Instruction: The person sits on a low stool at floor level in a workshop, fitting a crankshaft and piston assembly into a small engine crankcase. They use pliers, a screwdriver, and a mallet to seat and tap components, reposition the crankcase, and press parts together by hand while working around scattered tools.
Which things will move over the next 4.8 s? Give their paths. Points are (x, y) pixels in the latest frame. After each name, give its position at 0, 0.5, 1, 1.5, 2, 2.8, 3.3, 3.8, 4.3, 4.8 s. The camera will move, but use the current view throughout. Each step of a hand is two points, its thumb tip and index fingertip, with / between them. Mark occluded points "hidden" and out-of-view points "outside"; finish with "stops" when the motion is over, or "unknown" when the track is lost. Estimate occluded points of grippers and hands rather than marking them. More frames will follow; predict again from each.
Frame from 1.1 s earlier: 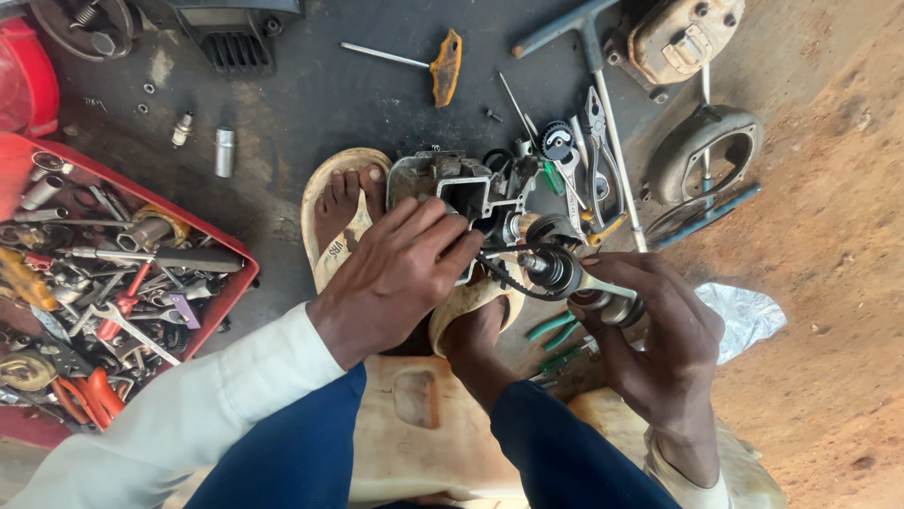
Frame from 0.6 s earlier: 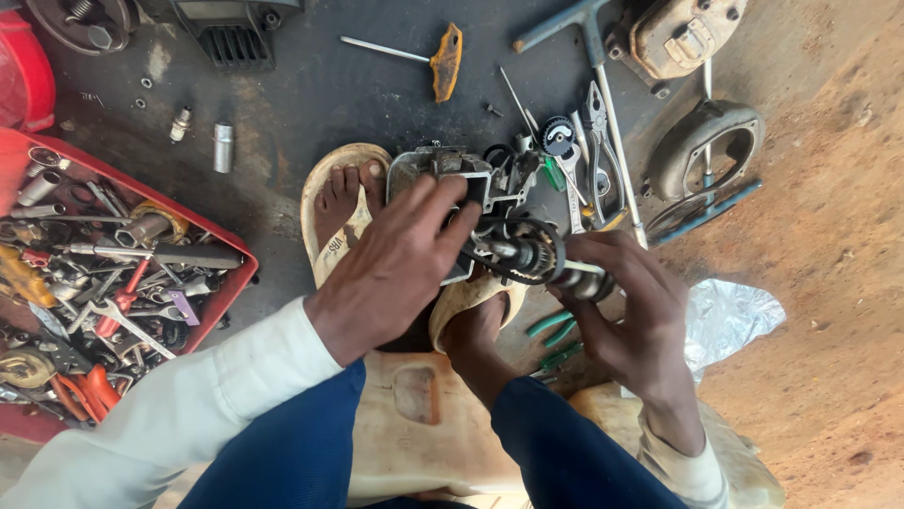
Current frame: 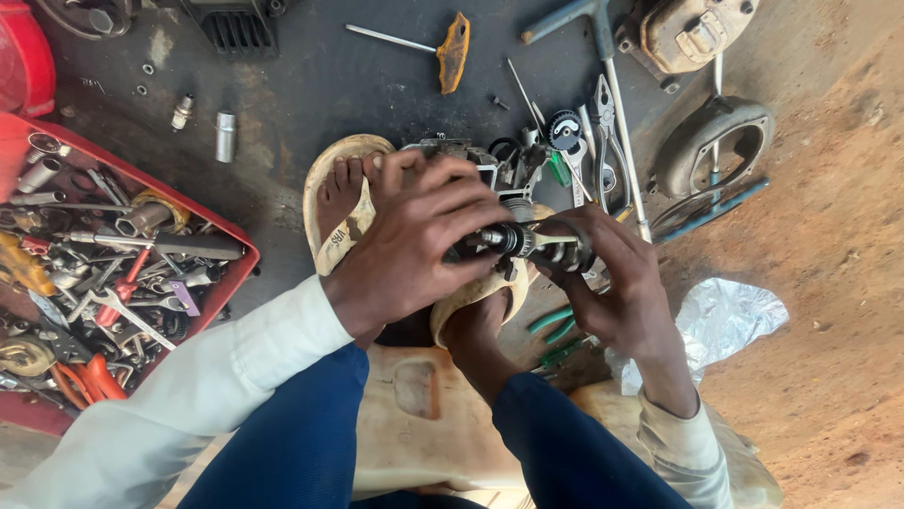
crankshaft and piston assembly: (534, 243) (521, 231) (523, 234) (518, 242) (511, 264) (508, 280) (523, 254) (511, 245) (510, 245) (520, 244)
left hand: (495, 264)/(505, 217) (491, 284)/(509, 186) (490, 261)/(511, 216) (486, 275)/(505, 241) (478, 303)/(499, 275) (470, 311)/(492, 290) (484, 275)/(514, 215) (478, 244)/(519, 182) (486, 240)/(519, 185) (514, 262)/(517, 206)
right hand: (558, 274)/(550, 228) (532, 255)/(527, 213) (517, 261)/(514, 210) (516, 262)/(511, 219) (500, 272)/(510, 243) (492, 264)/(507, 248) (508, 271)/(516, 231) (530, 263)/(517, 204) (543, 270)/(517, 199) (545, 264)/(528, 215)

